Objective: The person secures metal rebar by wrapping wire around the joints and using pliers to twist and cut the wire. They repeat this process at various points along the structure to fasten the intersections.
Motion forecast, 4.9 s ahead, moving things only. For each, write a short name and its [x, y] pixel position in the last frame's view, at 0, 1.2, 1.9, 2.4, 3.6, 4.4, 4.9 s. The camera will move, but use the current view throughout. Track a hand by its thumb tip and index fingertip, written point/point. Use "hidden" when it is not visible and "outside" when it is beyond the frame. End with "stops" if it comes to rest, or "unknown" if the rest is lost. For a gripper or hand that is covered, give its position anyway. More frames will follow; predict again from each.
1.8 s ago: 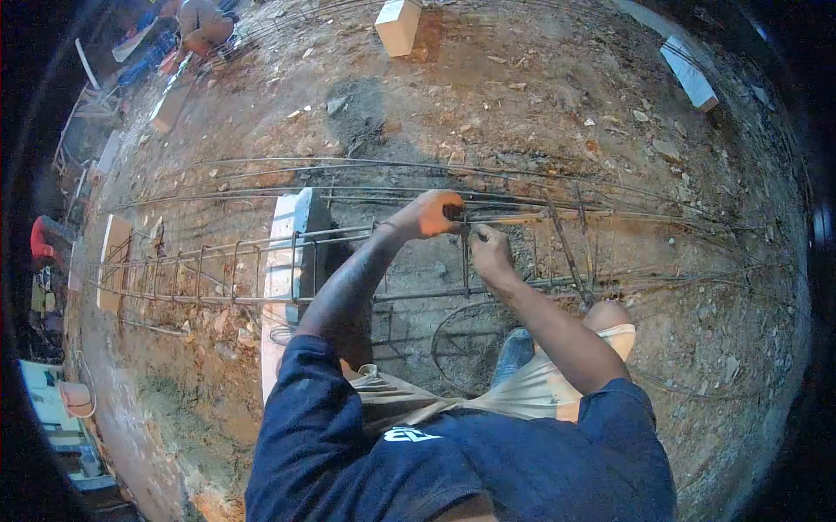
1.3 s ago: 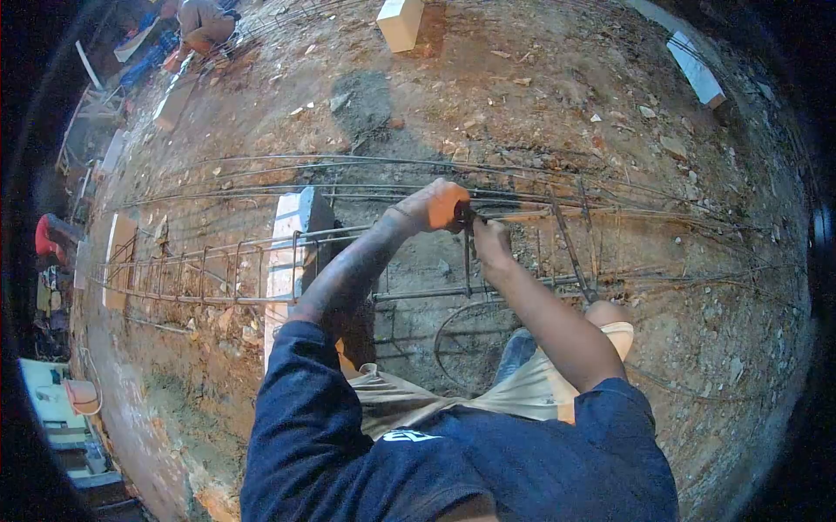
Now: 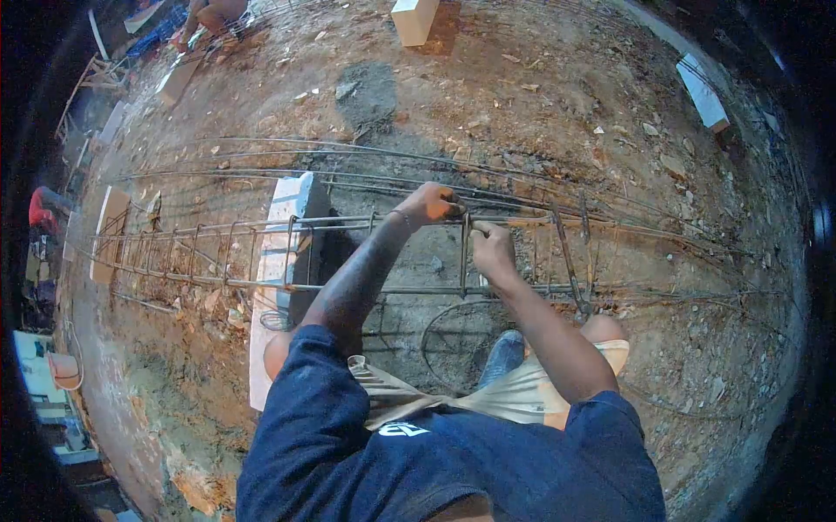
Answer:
long-handled metal pliers: [571, 265] [571, 265] [571, 265] [571, 265] [547, 163] [469, 146] [446, 136]
short piece of thin tie wire: [468, 218] [461, 202] [457, 189] [469, 210] [461, 216] [455, 208] [460, 199]
left hand: [461, 213]/[455, 211] [460, 208]/[456, 205] [464, 205]/[461, 188] [464, 212]/[462, 207] [455, 195]/[454, 206] [451, 189]/[441, 197] [458, 199]/[450, 188]
right hand: [475, 225]/[473, 226] [484, 197]/[487, 196] [452, 174]/[448, 172] [493, 174]/[487, 148] [586, 139]/[569, 152] [486, 122]/[478, 135] [430, 85]/[446, 117]

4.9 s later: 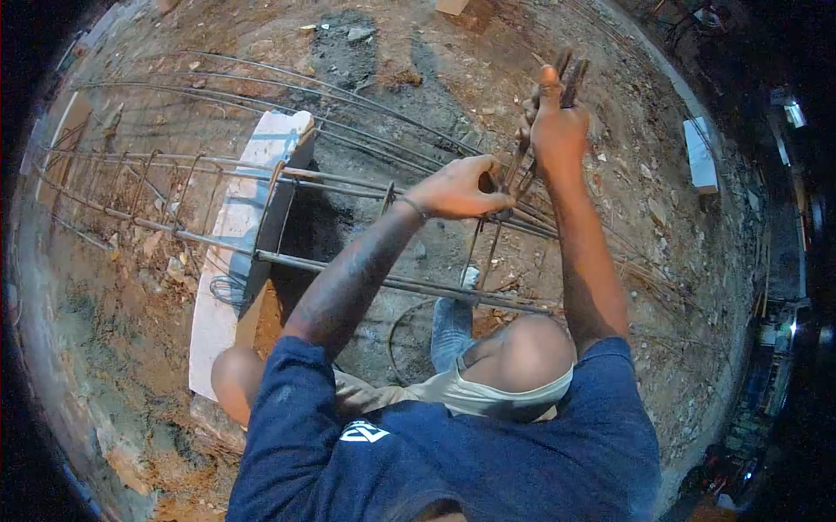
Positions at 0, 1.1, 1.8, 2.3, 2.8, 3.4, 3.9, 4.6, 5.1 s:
long-handled metal pliers: [541, 133] [557, 122] [559, 148] [544, 160] [558, 146] [555, 142] [545, 127] [558, 153] [548, 153]
left hand: [505, 201]/[494, 184] [551, 172]/[537, 178] [560, 172]/[538, 178] [548, 181]/[537, 191] [560, 173]/[540, 184] [559, 165]/[541, 181] [545, 157]/[529, 162] [492, 251]/[476, 263] [510, 247]/[466, 228]
right hand: [544, 68]/[533, 108] [566, 59]/[551, 81] [576, 90]/[569, 94] [557, 116]/[552, 123] [607, 89]/[585, 107] [586, 84]/[569, 96] [544, 62]/[534, 69] [582, 80]/[573, 102] [568, 93]/[561, 105]

